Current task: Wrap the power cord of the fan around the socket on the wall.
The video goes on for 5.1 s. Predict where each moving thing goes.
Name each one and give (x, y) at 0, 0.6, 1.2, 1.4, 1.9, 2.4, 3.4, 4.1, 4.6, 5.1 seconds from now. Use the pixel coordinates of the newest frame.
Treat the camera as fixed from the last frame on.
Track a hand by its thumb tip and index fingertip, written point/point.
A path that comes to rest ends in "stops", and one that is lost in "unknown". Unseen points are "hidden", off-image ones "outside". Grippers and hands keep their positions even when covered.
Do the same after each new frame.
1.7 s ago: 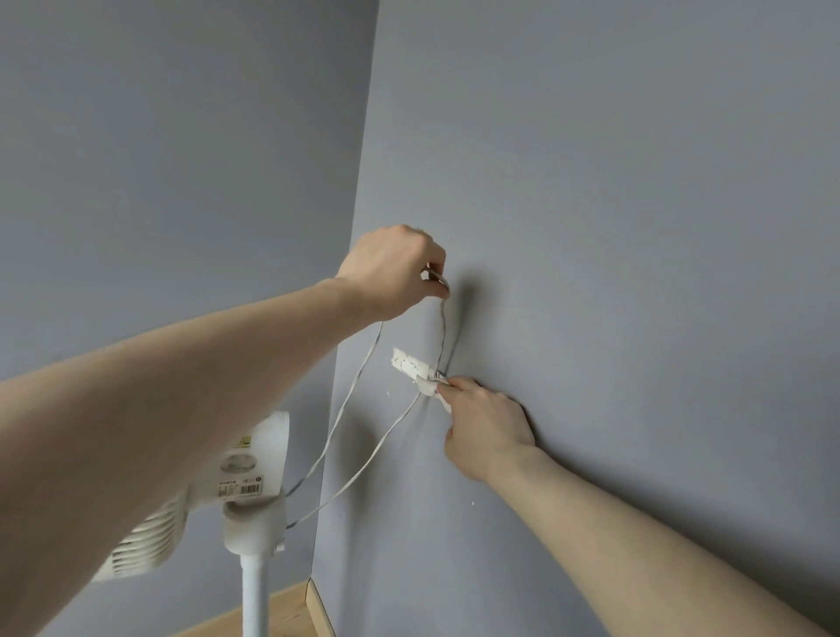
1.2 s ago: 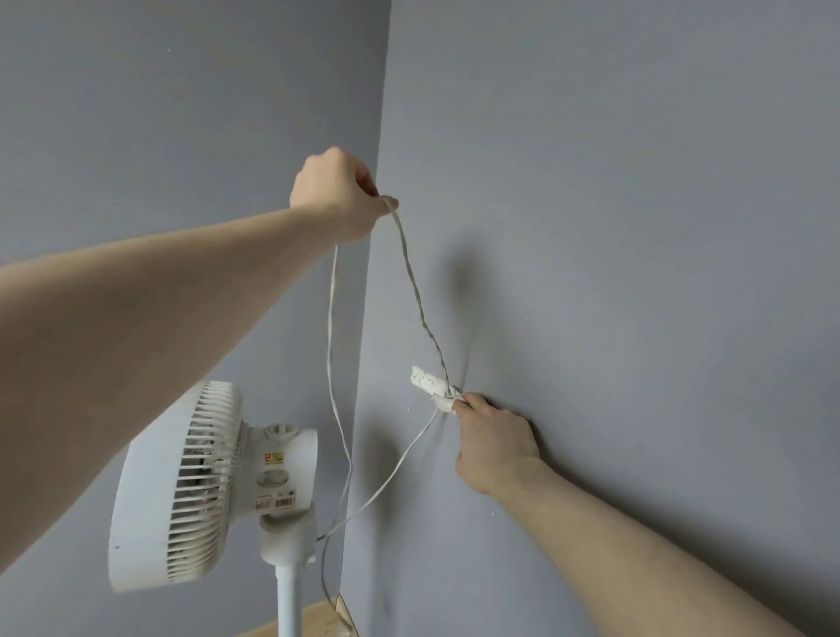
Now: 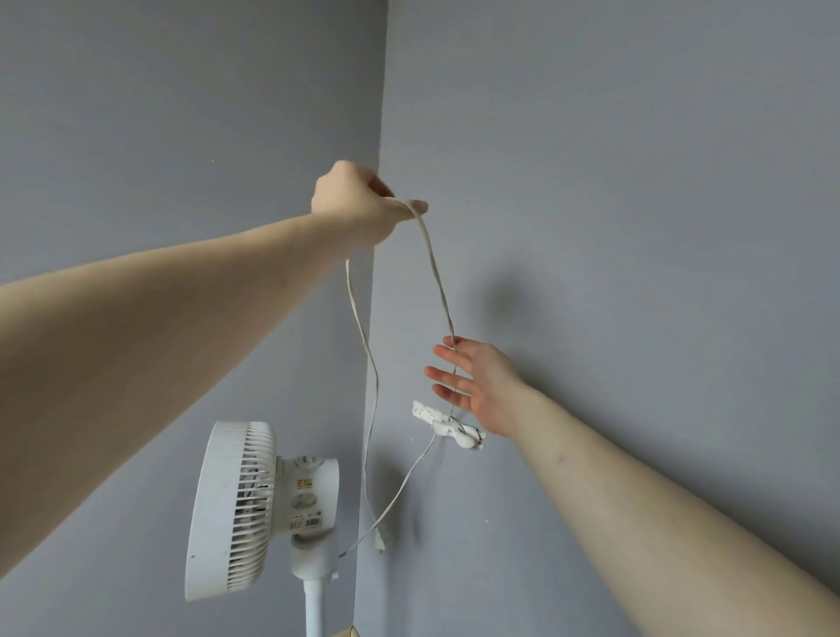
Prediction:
white fan power cord: (436, 272) (504, 286) (472, 398) (491, 411) (500, 428) (496, 469) (463, 465) (423, 445) (417, 382) (429, 379)
left hand: (428, 199)/(393, 206) (489, 231)/(481, 218) (418, 476)/(431, 472) (426, 469)/(436, 441) (458, 447)/(465, 409) (462, 439)/(467, 424) (400, 463)/(406, 466) (394, 442)/(407, 427) (407, 390)/(411, 373) (406, 342)/(426, 332)
right hand: (459, 349)/(443, 343) (492, 340)/(468, 349) (502, 391)/(500, 375) (506, 398)/(503, 392) (546, 471)/(510, 450) (503, 525)/(488, 492) (432, 490)/(419, 474) (439, 480)/(421, 455) (459, 455)/(448, 422) (460, 457)/(453, 428)

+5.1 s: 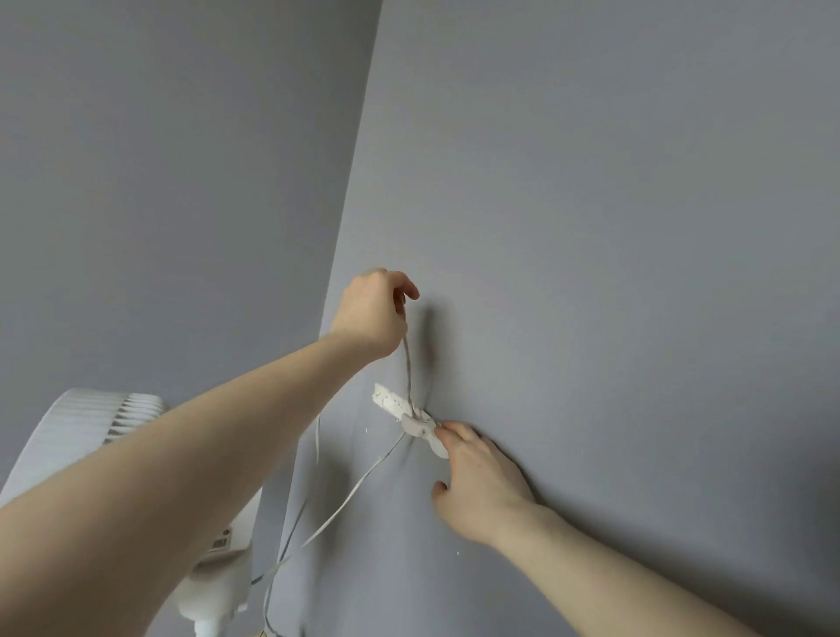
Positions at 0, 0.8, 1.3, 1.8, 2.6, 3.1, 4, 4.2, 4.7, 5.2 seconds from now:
white fan power cord: (408, 361) (454, 256) (533, 210) (523, 435) (526, 467) (487, 519) (411, 476) (405, 462) (407, 462) (384, 440)
left hand: (384, 306)/(413, 297) (434, 156)/(427, 145) (546, 71)/(505, 53) (528, 339)/(517, 344) (424, 468)/(436, 410) (434, 461)/(438, 424) (348, 464)/(359, 456) (344, 485)/(362, 490) (367, 481)/(386, 472) (352, 439)/(370, 424)
right hand: (441, 474)/(432, 430) (442, 497)/(441, 429) (422, 413)/(448, 360) (540, 426)/(504, 376) (553, 543)/(529, 482) (489, 621)/(484, 553) (396, 525)/(389, 507) (382, 503)/(382, 470) (383, 503)/(352, 476) (434, 471)/(406, 434)

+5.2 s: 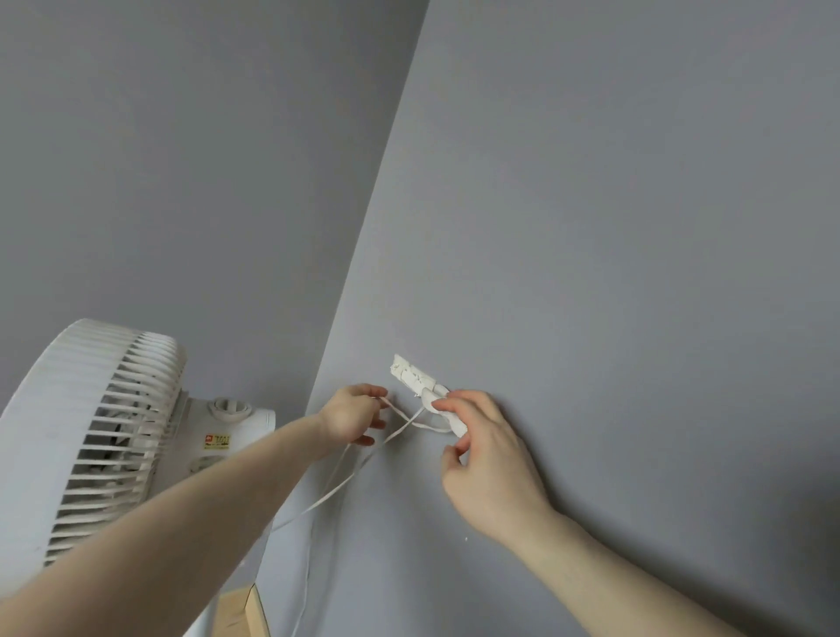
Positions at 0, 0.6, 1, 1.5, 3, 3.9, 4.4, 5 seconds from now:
white fan power cord: (400, 414) (428, 354) (427, 318) (483, 240) (573, 441) (533, 489) (481, 506) (446, 467)
left hand: (368, 408)/(387, 395) (414, 334)/(419, 327) (409, 270)/(401, 268) (476, 132)/(483, 130) (436, 438)/(452, 416) (457, 441)/(468, 399) (443, 451)/(469, 412) (400, 423)/(432, 384)
right hand: (456, 451)/(429, 409) (471, 453)/(446, 401) (475, 464)/(448, 406) (472, 475)/(455, 415) (622, 485)/(586, 441) (529, 517)/(511, 543) (476, 537)/(457, 536) (400, 530)/(432, 492)

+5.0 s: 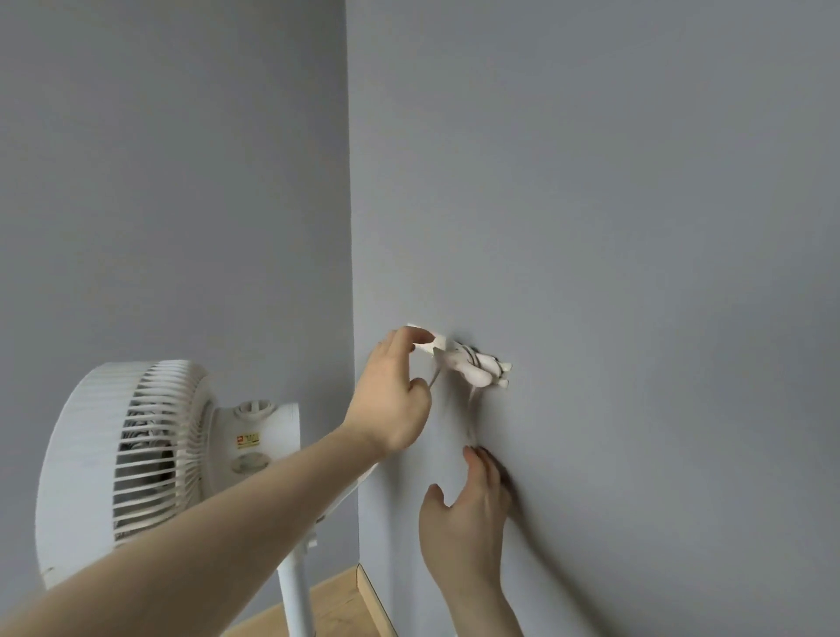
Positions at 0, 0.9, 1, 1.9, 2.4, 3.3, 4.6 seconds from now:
white fan power cord: (471, 420) (443, 426) (447, 425) (438, 413) (428, 370) (423, 306) (543, 185)
left hand: (406, 387)/(432, 342) (395, 434)/(432, 437) (396, 430)/(433, 435) (401, 433)/(434, 430) (401, 365)/(423, 357) (415, 295)/(414, 297) (487, 130)/(491, 115)
right hand: (436, 489)/(464, 447) (424, 468)/(436, 428) (441, 472)/(453, 430) (412, 447)/(445, 397) (462, 429)/(498, 376) (463, 411)/(493, 353) (503, 429)/(517, 359)

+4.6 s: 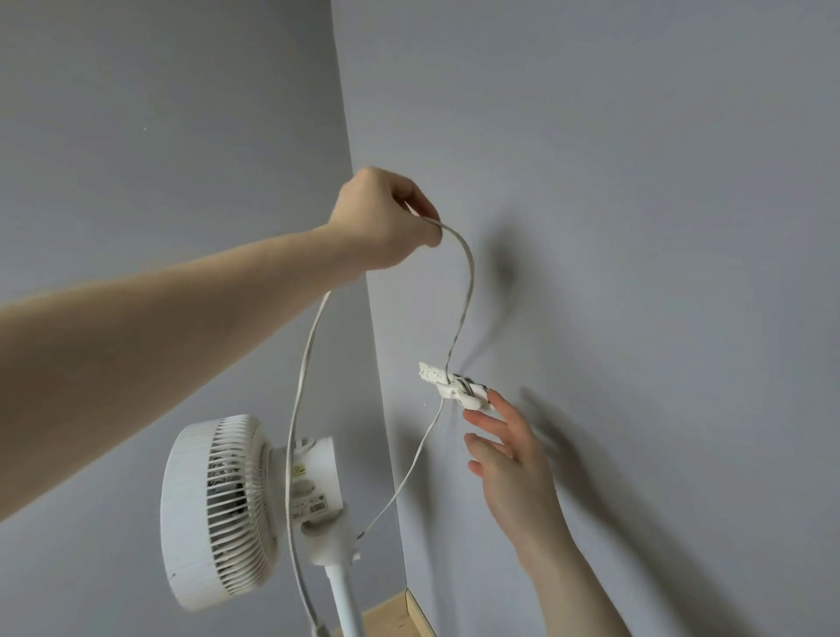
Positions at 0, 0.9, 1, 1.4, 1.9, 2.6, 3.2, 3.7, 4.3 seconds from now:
white fan power cord: (470, 269) (509, 373) (520, 379) (527, 409) (533, 421) (528, 438) (508, 454) (474, 447) (471, 435)
left hand: (432, 236)/(432, 227) (444, 377)/(449, 369) (442, 388)/(440, 373) (454, 387)/(453, 403) (454, 382)/(450, 395) (471, 386)/(466, 394) (466, 385)/(453, 379) (421, 421)/(432, 421) (418, 449)/(439, 458)
right hand: (473, 438)/(479, 386) (560, 396)/(540, 363) (556, 392)/(537, 379) (541, 428)/(526, 428) (542, 442)/(531, 437) (548, 472)/(530, 462) (510, 506)/(492, 494) (467, 497)/(464, 477) (459, 462)/(468, 448)

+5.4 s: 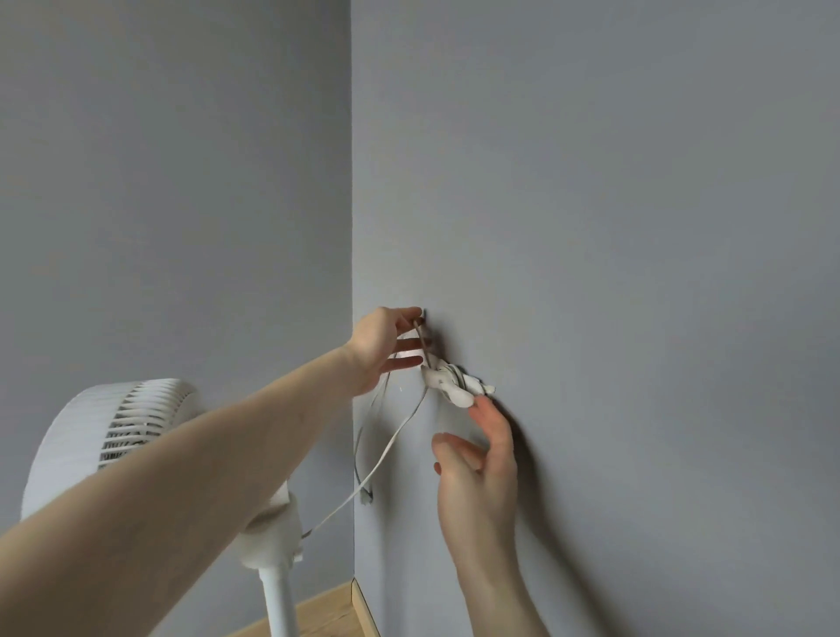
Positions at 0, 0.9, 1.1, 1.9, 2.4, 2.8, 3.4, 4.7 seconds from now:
white fan power cord: (423, 341) (436, 333) (428, 313) (466, 268) (527, 318) (582, 396) (574, 430) (486, 452)
left hand: (400, 332)/(423, 317) (420, 301)/(433, 300) (398, 282)/(398, 280) (434, 211)/(440, 248) (433, 343)/(451, 355) (441, 421)/(436, 372) (450, 423)/(468, 357) (391, 467)/(389, 424)
right hand: (439, 443)/(462, 394) (453, 444)/(474, 386) (453, 440)/(475, 385) (481, 450)/(506, 395) (557, 434)/(532, 424) (618, 449)/(606, 455) (582, 516)/(593, 470) (441, 557)/(472, 495)

